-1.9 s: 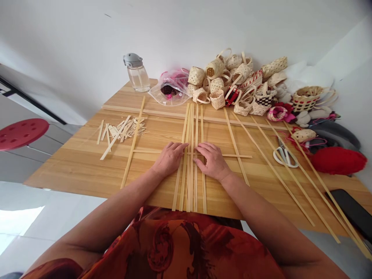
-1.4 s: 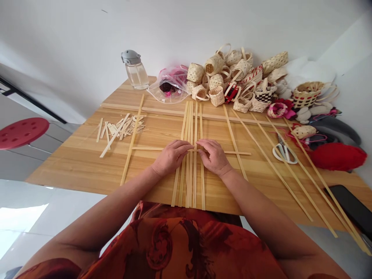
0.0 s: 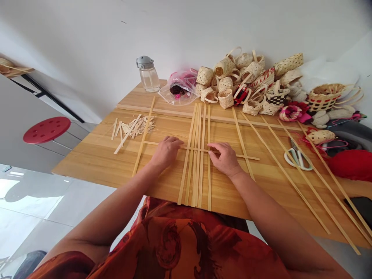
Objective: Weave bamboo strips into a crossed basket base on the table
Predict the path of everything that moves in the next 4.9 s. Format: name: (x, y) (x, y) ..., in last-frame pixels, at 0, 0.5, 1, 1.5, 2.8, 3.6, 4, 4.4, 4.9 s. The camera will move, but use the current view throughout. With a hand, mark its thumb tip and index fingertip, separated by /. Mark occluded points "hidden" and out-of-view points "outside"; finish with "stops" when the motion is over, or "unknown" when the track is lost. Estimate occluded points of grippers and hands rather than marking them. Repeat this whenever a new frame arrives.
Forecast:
short pale bamboo strip: (127, 135) (127, 135) (125, 134) (172, 147) (171, 149) (173, 148) stops
left hand: (177, 145)/(183, 143) (130, 139)/(130, 130) (121, 144)/(123, 137) (153, 144)/(158, 142) (159, 145)/(163, 147) stops
right hand: (211, 151)/(207, 146) (211, 151)/(207, 147) (211, 150)/(207, 147) (211, 150)/(208, 147) (212, 150)/(210, 147) (211, 149)/(209, 147) (210, 150)/(208, 147) (211, 150)/(208, 147) (216, 153)/(215, 151)

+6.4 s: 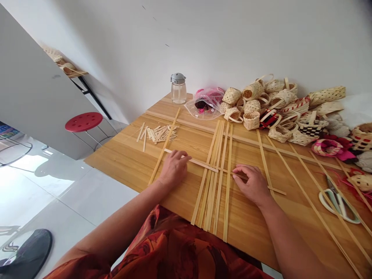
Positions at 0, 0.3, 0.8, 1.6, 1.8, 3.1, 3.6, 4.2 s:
left hand: (184, 163)/(193, 159) (225, 204)/(230, 190) (225, 215)/(232, 196) (226, 214)/(233, 195) (225, 206)/(230, 190) (186, 162)/(191, 161) (186, 160)/(190, 160) (211, 181)/(217, 175)

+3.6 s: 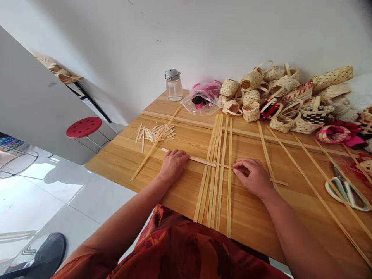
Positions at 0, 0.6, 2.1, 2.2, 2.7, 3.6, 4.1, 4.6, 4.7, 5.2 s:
left hand: (185, 158)/(189, 158) (211, 177)/(217, 171) (215, 181)/(218, 168) (215, 181)/(219, 168) (215, 180)/(220, 169) (213, 177)/(220, 161) (207, 173)/(219, 160) stops
right hand: (236, 169)/(234, 167) (236, 169)/(233, 167) (222, 174)/(221, 163) (222, 174)/(221, 163) (218, 175)/(220, 160) (212, 174)/(214, 159) stops

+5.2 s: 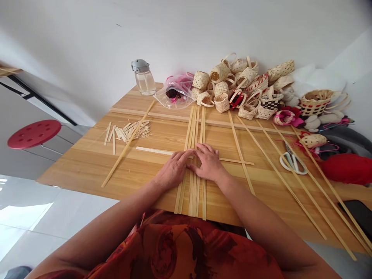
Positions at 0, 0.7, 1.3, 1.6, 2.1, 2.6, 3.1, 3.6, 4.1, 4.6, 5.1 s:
short pale bamboo strip: (163, 153) (163, 153) (163, 153) (163, 153) (163, 153) (163, 153) (163, 153) (165, 153) (166, 149) (177, 174) (178, 177)
left hand: (184, 165)/(195, 150) (181, 161)/(188, 147) (180, 160)/(188, 146) (180, 159)/(190, 149) (187, 161)/(191, 153) (191, 162)/(191, 152) (190, 162)/(191, 152) (175, 154)/(179, 151) (169, 151)/(171, 154) (174, 177)/(179, 181) (176, 183)/(181, 186)

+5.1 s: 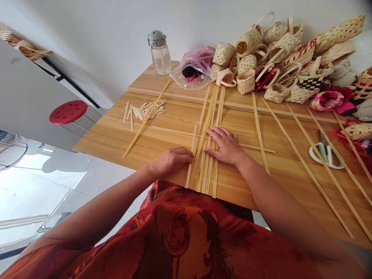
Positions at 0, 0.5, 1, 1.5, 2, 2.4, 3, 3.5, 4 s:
left hand: (189, 161)/(193, 165) (188, 161)/(193, 165) (188, 161)/(193, 165) (188, 161)/(193, 165) (188, 161)/(193, 165) (188, 161)/(193, 165) (188, 160)/(193, 165) (189, 163)/(195, 164) (185, 158)/(189, 158)

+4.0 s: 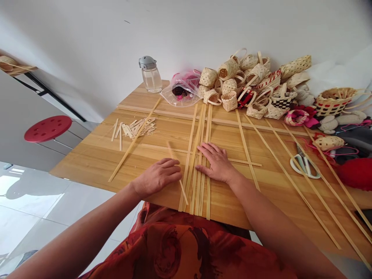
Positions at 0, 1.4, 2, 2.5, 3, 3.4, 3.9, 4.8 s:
short pale bamboo strip: (177, 172) (120, 151) (137, 134) (150, 134) stops
left hand: (176, 178)/(181, 177) (127, 147)/(130, 142) (148, 134)/(148, 132) (199, 172)/(203, 171) (210, 193)/(215, 187) (209, 194)/(219, 184) stops
right hand: (196, 166)/(197, 147) (197, 166)/(197, 146) (197, 165)/(198, 147) (198, 162)/(198, 147) (204, 156)/(198, 147) (208, 152)/(200, 145) (213, 156)/(214, 156) (213, 154)/(213, 156)

